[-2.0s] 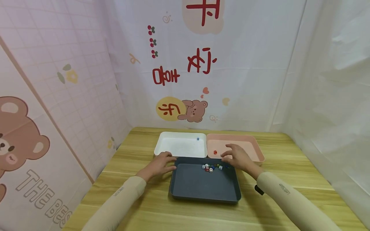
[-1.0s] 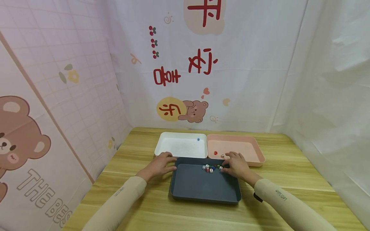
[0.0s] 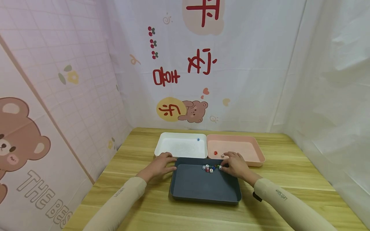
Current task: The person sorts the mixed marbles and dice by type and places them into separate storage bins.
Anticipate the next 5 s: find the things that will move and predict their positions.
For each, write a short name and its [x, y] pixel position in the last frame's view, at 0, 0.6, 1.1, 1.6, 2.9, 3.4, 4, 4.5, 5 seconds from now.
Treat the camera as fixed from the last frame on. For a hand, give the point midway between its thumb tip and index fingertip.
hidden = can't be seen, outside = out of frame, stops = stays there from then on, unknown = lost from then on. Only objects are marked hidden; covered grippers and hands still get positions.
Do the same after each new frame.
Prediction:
white die: [220, 167] [219, 165] [219, 162] [221, 158] [235, 153] [233, 153] [230, 152] [226, 151] [221, 153]
right hand: [223, 169] [221, 166] [221, 163] [223, 158] [236, 154] [235, 154] [231, 154] [227, 153] [225, 150]

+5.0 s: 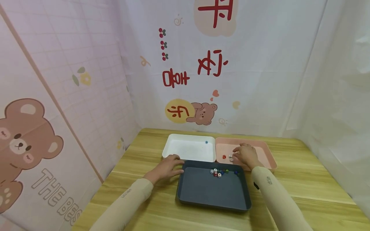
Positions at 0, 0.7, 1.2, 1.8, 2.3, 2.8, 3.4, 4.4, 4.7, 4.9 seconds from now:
right hand: [235, 154] [235, 154] [233, 154] [230, 156] [229, 159] [229, 164] [235, 173] [240, 177] stops

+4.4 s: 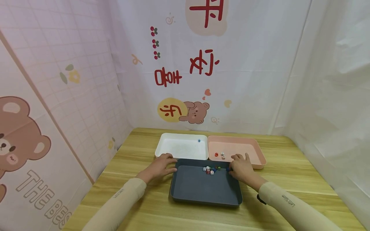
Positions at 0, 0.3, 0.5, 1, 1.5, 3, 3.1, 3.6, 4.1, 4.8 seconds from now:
pale green glass marble: [229, 169] [228, 169] [228, 169] [226, 166] [220, 158] [204, 145] [202, 145] [200, 145] [204, 152] [204, 152]
right hand: [231, 174] [231, 174] [231, 174] [228, 170] [222, 159] [204, 146] [204, 146] [200, 147] [202, 145] [211, 143]

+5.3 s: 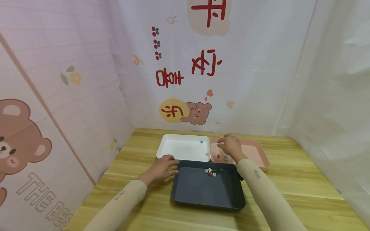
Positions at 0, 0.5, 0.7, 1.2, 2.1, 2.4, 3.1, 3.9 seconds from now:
right hand: [218, 144] [226, 148] [227, 151] [228, 157] [230, 172] stops

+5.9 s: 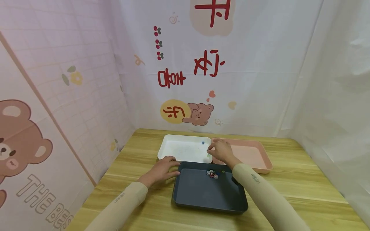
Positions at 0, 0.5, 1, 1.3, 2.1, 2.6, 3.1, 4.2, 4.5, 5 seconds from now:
blue glass marble: [208, 151] [203, 150] [200, 151] [210, 159] stops
right hand: [209, 152] [203, 152] [200, 152] [200, 150] [213, 147] [219, 151] [221, 153] [222, 167] [221, 173] [219, 178]

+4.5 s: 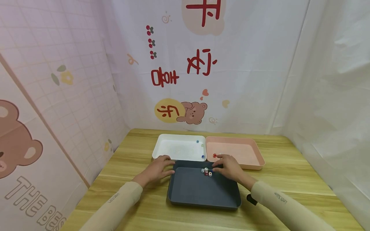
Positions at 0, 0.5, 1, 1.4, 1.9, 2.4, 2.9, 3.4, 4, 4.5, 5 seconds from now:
white die: [210, 174] [210, 174] [210, 174] [210, 175] [210, 175] [212, 170] [215, 164] [218, 158] [223, 152] [228, 150] [224, 153]
right hand: [214, 170] [212, 175] [211, 177] [211, 177] [212, 177] [214, 173] [216, 167] [219, 161] [225, 153] [228, 151] [228, 148]

